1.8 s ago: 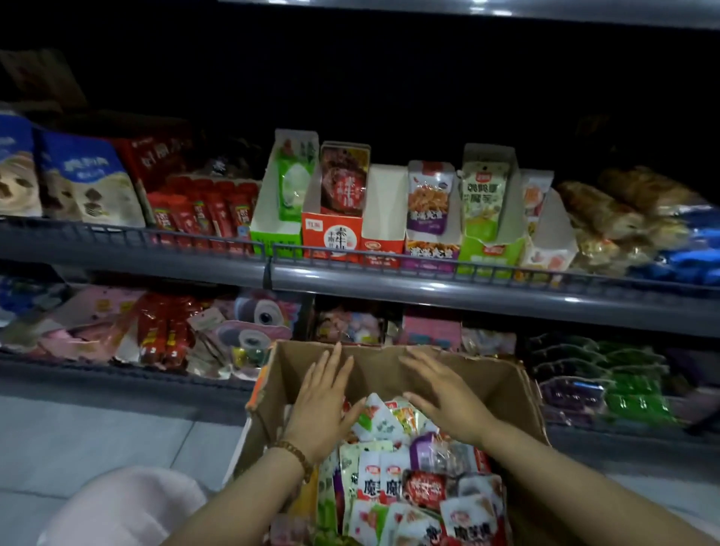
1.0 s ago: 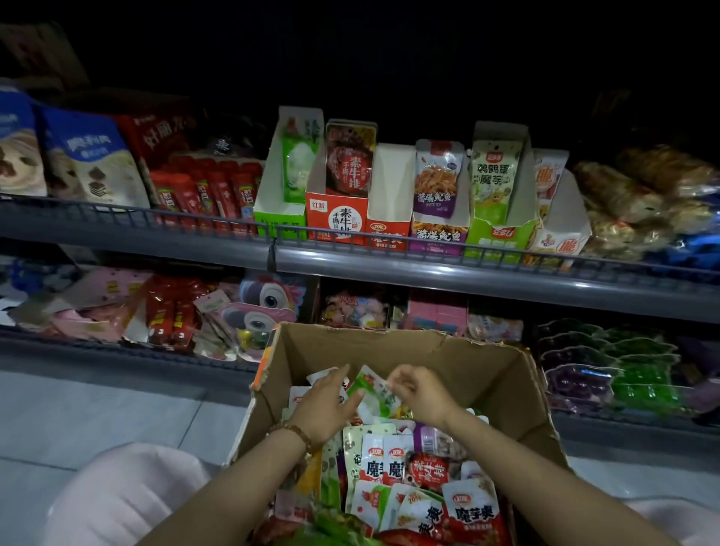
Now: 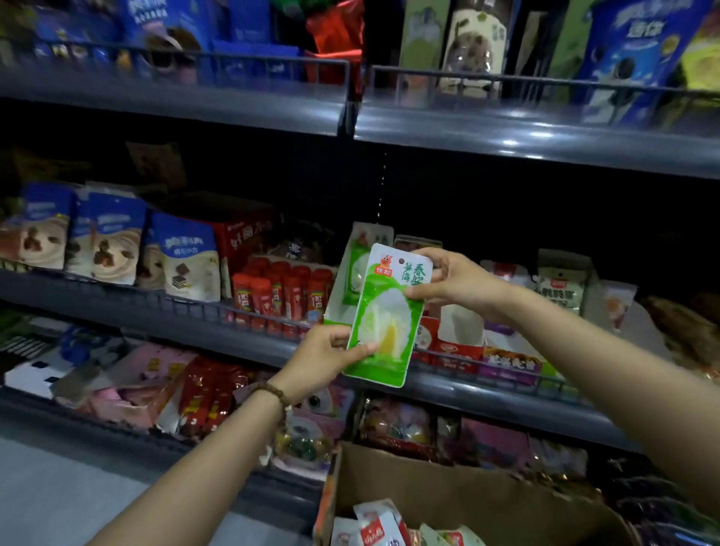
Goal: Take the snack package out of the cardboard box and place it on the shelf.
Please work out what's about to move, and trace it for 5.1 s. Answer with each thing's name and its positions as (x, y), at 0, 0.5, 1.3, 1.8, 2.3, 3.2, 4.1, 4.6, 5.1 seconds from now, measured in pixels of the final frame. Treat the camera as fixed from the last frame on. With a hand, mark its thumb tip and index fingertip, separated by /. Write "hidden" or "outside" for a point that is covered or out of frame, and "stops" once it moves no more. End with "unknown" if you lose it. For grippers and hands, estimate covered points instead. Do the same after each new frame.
green and white snack packet: (388, 315) (371, 246) (365, 271) stops
white and orange snack packet: outside outside outside outside outside (527, 438) (686, 281) (618, 316) (612, 319)
left hand: (375, 344)/(380, 339) (347, 310)/(348, 294) (352, 315)/(350, 302) (416, 401)/(407, 362) outside/(436, 504) (478, 420)/(471, 411) (621, 316)/(598, 294) (630, 343)/(616, 297) (632, 343)/(611, 301)
right hand: (406, 294)/(400, 263) (382, 234)/(393, 210) (372, 257)/(380, 232) (423, 367)/(421, 322) outside/(473, 541) (566, 429)/(564, 430) (705, 280)/outside (627, 296)/(621, 279) (630, 297)/(626, 278)

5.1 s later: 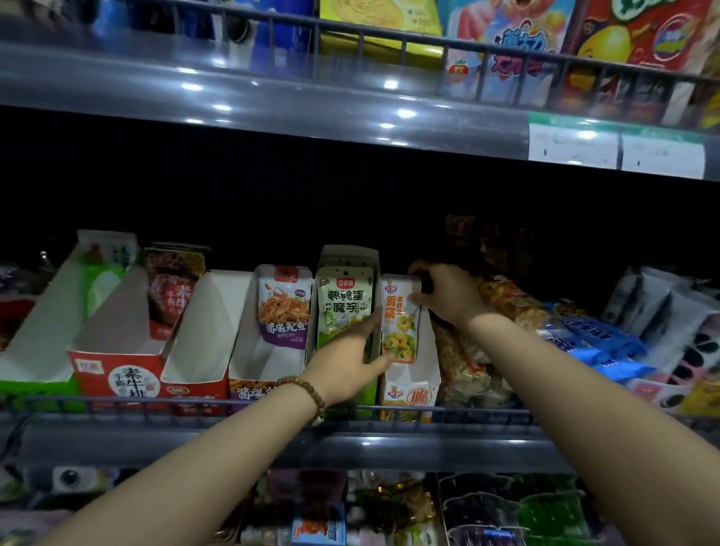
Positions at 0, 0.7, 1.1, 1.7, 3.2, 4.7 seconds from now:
purple and white snack packet: outside outside outside outside (278, 309) (259, 322)
left hand: (396, 348)/(383, 300) outside/(239, 462) outside outside (205, 352)/(213, 337) (229, 403)/(224, 343)
right hand: (412, 293)/(410, 271) (287, 527)/(300, 449) outside outside (310, 308)/(312, 273) (257, 375)/(263, 327)

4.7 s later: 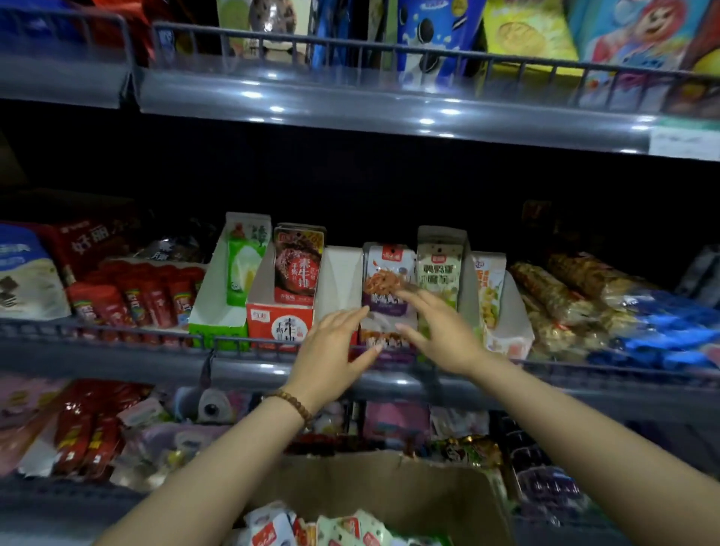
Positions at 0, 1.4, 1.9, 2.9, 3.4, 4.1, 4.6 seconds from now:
purple and white snack packet: hidden (389, 515) (354, 450) (404, 247) (386, 282) stops
left hand: (385, 340)/(369, 298) (376, 525)/(376, 515) (354, 442)/(374, 444) (384, 295)/(375, 264) (371, 307)/(367, 260) (378, 379)/(361, 330) outside/(311, 505)
right hand: (394, 324)/(392, 289) (395, 454)/(391, 453) (390, 378)/(376, 384) (423, 233)/(426, 215) (391, 272)/(390, 248) (387, 361)/(381, 320) (374, 541)/(373, 534)

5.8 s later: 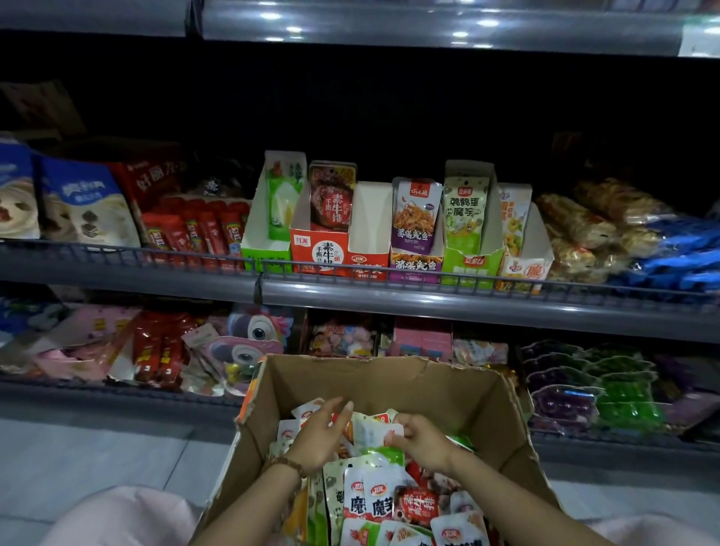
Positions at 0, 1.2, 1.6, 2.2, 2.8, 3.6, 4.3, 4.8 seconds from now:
green and white snack packet: (378, 438) (262, 224) (265, 197) (286, 165) (288, 204) (282, 202) stops
red and white konjac packet: (381, 499) hidden hidden hidden hidden hidden (380, 493) (378, 398)
left hand: (351, 400)/(345, 391) (239, 210)/(276, 214) (254, 242)/(257, 235) (260, 218)/(248, 203) (268, 232)/(257, 204) (309, 314)/(296, 275) (354, 449)/(340, 423) (370, 410)/(360, 381)
right hand: (384, 433)/(384, 436) (269, 192)/(271, 190) (278, 170)/(282, 158) (297, 149)/(299, 133) (295, 182)/(296, 158) (336, 286)/(339, 246) (389, 478)/(398, 472) (398, 372)/(401, 377)

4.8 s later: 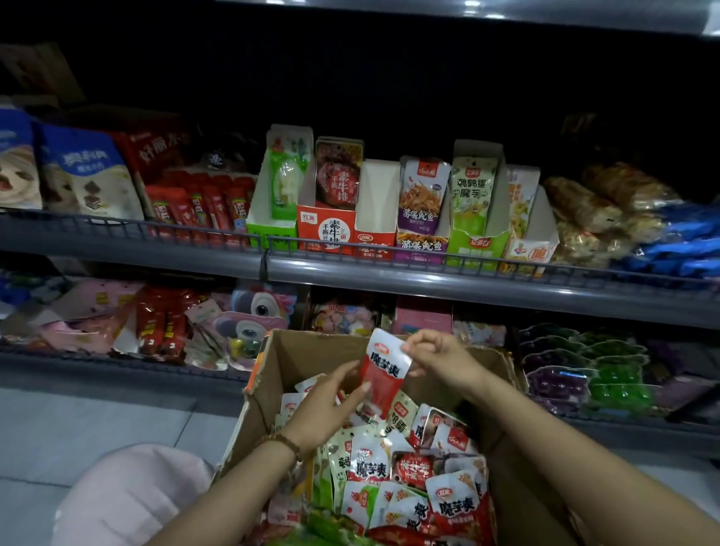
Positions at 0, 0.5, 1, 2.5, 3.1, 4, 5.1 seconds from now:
red and white konjac packet: (382, 373) (366, 298) (379, 214) (378, 195) stops
red and white konjac packet: (369, 462) (369, 462) hidden hidden hidden (394, 383) (372, 204)
left hand: (375, 384)/(364, 357) (356, 289)/(369, 294) (360, 199)/(374, 208) (375, 187)/(366, 155) (386, 333)/(379, 295) (388, 377)/(387, 379) (369, 201)/(352, 237)
right hand: (402, 349)/(405, 353) (389, 253)/(386, 255) (394, 197)/(394, 174) (390, 152)/(393, 142) (408, 340)/(396, 308) (410, 342)/(405, 354) (391, 194)/(387, 155)

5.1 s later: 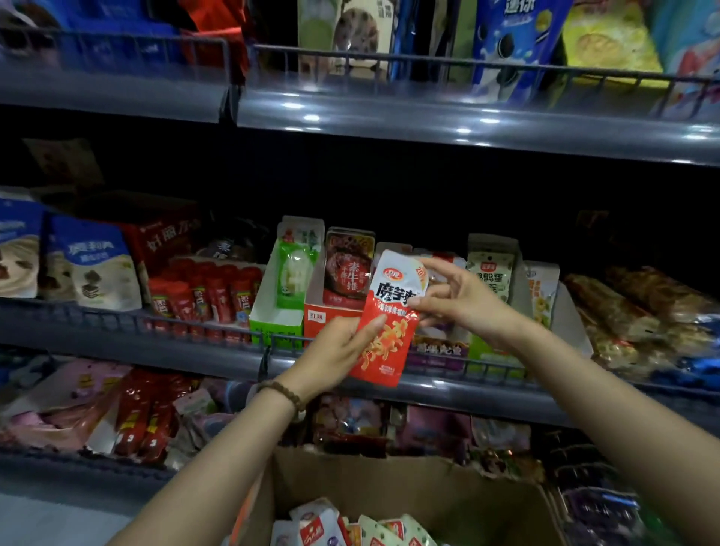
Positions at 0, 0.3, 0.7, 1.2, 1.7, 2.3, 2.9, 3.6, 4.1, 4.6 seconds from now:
red and white konjac packet: (389, 319) (417, 240) (389, 276) (390, 280) (393, 288) (393, 288) (393, 288) (393, 288) (393, 288) hidden
red and white konjac packet: hidden hidden hidden hidden hidden outside (388, 538) (397, 336) (399, 247) (389, 280)
left hand: (386, 316)/(366, 352) (371, 270)/(362, 259) (386, 300)/(376, 266) (389, 302)/(377, 266) (382, 456)/(370, 402) outside outside/(387, 527) (396, 359)/(398, 345) (378, 297)/(366, 275) (379, 312)/(369, 286)
right hand: (410, 306)/(405, 261) (434, 232)/(445, 196) (399, 260)/(400, 238) (402, 261)/(409, 234) (428, 447)/(423, 399) outside (400, 467)/(401, 478) (418, 321)/(414, 278) (409, 247)/(415, 236) (397, 271)/(399, 243)

